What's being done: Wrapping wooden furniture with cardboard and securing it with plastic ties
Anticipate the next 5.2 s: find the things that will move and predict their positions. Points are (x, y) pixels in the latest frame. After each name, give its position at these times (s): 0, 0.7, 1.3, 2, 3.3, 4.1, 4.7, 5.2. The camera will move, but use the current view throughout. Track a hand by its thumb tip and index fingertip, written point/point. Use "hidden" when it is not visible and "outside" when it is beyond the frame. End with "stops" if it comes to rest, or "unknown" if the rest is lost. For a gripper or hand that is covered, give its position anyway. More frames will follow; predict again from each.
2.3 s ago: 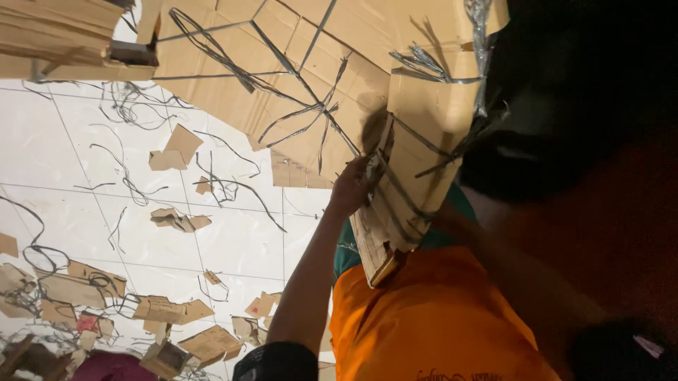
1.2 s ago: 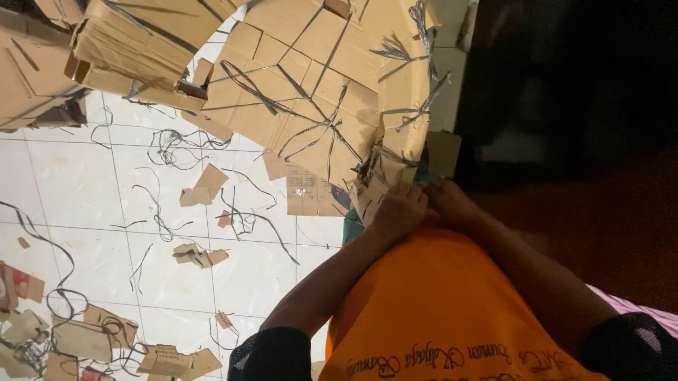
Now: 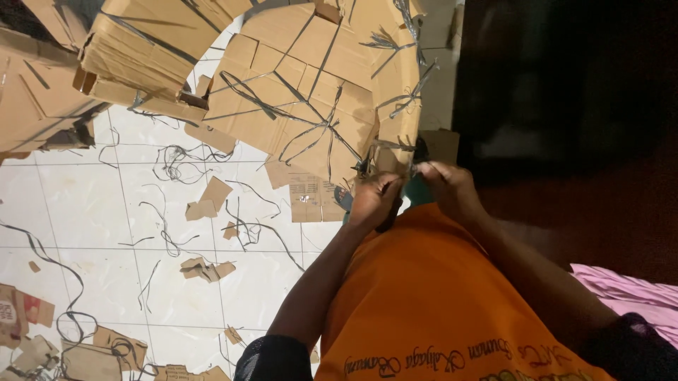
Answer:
gray plastic tie: (409, 174) (409, 174) (391, 170) (414, 172) (404, 169) (397, 168) (395, 168) (392, 180)
left hand: (403, 179)/(405, 182) (397, 176)/(394, 178) (351, 170)/(350, 160) (408, 170)/(411, 174) (404, 162)/(400, 174) (402, 159)/(402, 167) (403, 155)/(405, 168) (393, 153)/(390, 150)
right hand: (418, 163)/(425, 183) (427, 165)/(424, 172) (424, 171)/(421, 177) (430, 170)/(432, 176) (412, 166)/(413, 165) (414, 164)/(408, 164) (398, 174)/(400, 159) (400, 178)/(404, 177)

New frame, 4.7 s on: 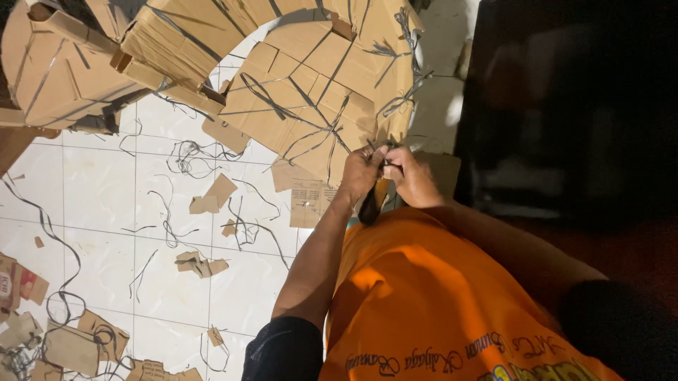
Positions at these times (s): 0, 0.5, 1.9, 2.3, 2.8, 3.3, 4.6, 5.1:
gray plastic tie: (382, 161) (380, 172) (382, 166) (385, 175) (387, 166) (380, 169) (374, 172) (374, 172)
left hand: (390, 146)/(391, 160) (380, 143)/(379, 141) (388, 154)/(387, 155) (392, 180)/(384, 179) (372, 173)/(365, 176) (346, 183)/(343, 187) (270, 285)/(277, 284) (288, 289)/(295, 292)
right hand: (386, 169)/(389, 155) (388, 174)/(392, 173) (394, 174)/(388, 174) (392, 172)/(391, 177) (400, 166)/(410, 168) (410, 167)/(415, 172) (289, 178)/(289, 175) (338, 131)/(337, 130)

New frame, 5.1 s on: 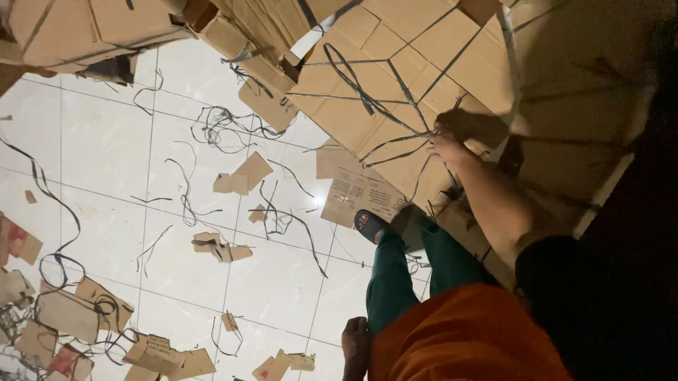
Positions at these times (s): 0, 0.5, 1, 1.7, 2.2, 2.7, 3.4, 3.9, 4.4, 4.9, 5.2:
gray plastic tie: (396, 148) (398, 151) (390, 172) (331, 284) (328, 227) (402, 164) (398, 243) (484, 219) (577, 165) (597, 91) (594, 33)
left hand: (363, 320)/(367, 322) (376, 297)/(380, 299) (362, 258)/(358, 249) (345, 279)/(349, 292) (320, 239)/(319, 247) (327, 179)/(324, 187) (316, 208)/(316, 214) (386, 190)/(384, 194) (458, 149)/(454, 153) (472, 114)/(469, 122) (493, 78)/(479, 77)
right hand: (440, 137)/(438, 136) (423, 135)/(426, 141) (391, 202)/(378, 179) (339, 286)/(319, 277) (359, 209)/(356, 214) (497, 157)/(489, 156) (501, 282)/(498, 285) (602, 263)/(591, 253) outside outside outside

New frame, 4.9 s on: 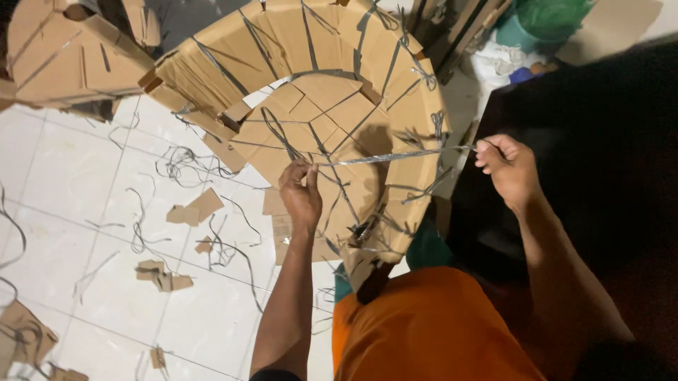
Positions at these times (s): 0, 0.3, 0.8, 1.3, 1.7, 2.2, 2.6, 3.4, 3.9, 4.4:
gray plastic tie: (390, 157) (396, 122) (414, 128) (435, 117) (434, 113) (441, 122) (445, 128) (438, 159) (430, 167) (430, 184)
left hand: (315, 165)/(315, 170) (327, 142)/(318, 141) (393, 167)/(384, 159) (448, 105)/(432, 108) (412, 91)/(396, 97) (429, 84)/(405, 94) (414, 81)/(407, 107) (391, 114)/(391, 124) (384, 132)/(383, 147) (374, 156)/(378, 160)
right hand: (481, 146)/(478, 148) (476, 109)/(472, 112) (470, 107)/(466, 112) (459, 114)/(455, 117) (484, 121)/(480, 125) (487, 117)/(483, 121) (490, 131)/(486, 134) (500, 159)/(487, 159) (478, 148)/(470, 148) (460, 153)/(462, 158)

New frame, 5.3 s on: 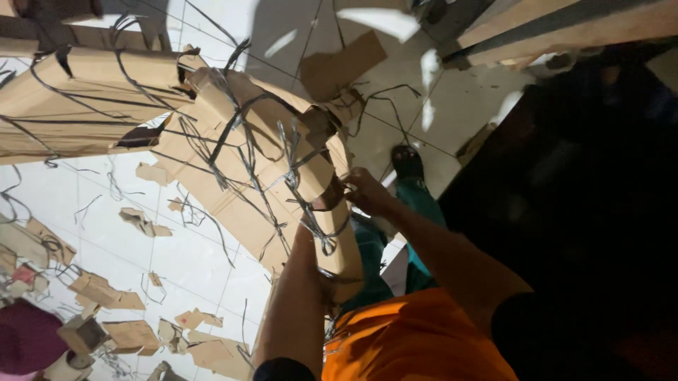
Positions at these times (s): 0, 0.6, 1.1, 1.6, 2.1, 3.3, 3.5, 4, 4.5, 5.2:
gray plastic tie: (339, 275) (350, 248) (355, 257) (345, 261) (343, 257) (310, 251) (328, 249) (328, 250) (321, 259) (314, 244)
left hand: (309, 165)/(317, 174) (313, 174)/(330, 183) (308, 183)/(328, 187) (295, 202)/(322, 201) (289, 221)/(295, 212) (339, 260)/(338, 257) (321, 254)/(331, 262) (314, 247)/(319, 256) (294, 244)/(312, 248) (287, 231)/(308, 228)
right hand: (342, 193)/(338, 178) (377, 227)/(376, 222) (372, 260)/(377, 247) (344, 284)/(359, 270) (375, 258)/(385, 261) (309, 264)/(320, 255) (316, 242)/(304, 219) (340, 251)/(342, 247) (337, 258)/(339, 257) (329, 251)/(321, 246)

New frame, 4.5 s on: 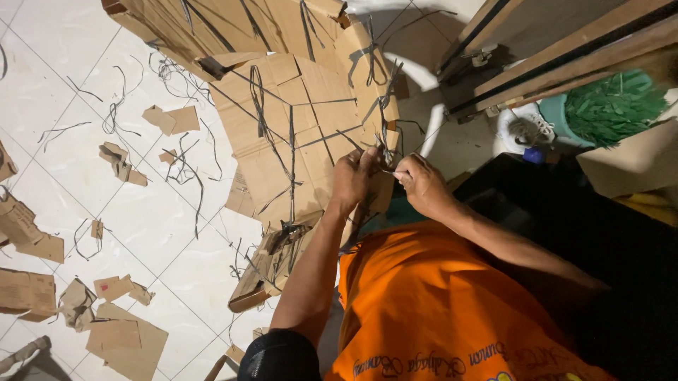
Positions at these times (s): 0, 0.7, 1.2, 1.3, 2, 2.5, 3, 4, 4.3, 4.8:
gray plastic tie: (385, 170) (377, 163) (373, 186) (377, 184) (379, 183) (378, 181) (374, 173) (378, 181) stops
left hand: (374, 149)/(379, 162) (370, 140)/(376, 151) (355, 163)/(355, 159) (369, 183)/(368, 179) (375, 187)/(374, 194) (369, 163)/(367, 173) (370, 152)/(368, 166) (385, 191)/(378, 184) (378, 190)/(373, 196) (355, 187)/(356, 180)
right hand: (397, 173)/(398, 173) (385, 174)/(380, 168) (386, 187)/(386, 190) (384, 186)/(385, 189) (386, 183)/(387, 187) (383, 189)/(385, 181) (382, 182)/(378, 174) (381, 179)/(380, 185) (382, 181)/(379, 185) (397, 183)/(399, 186)

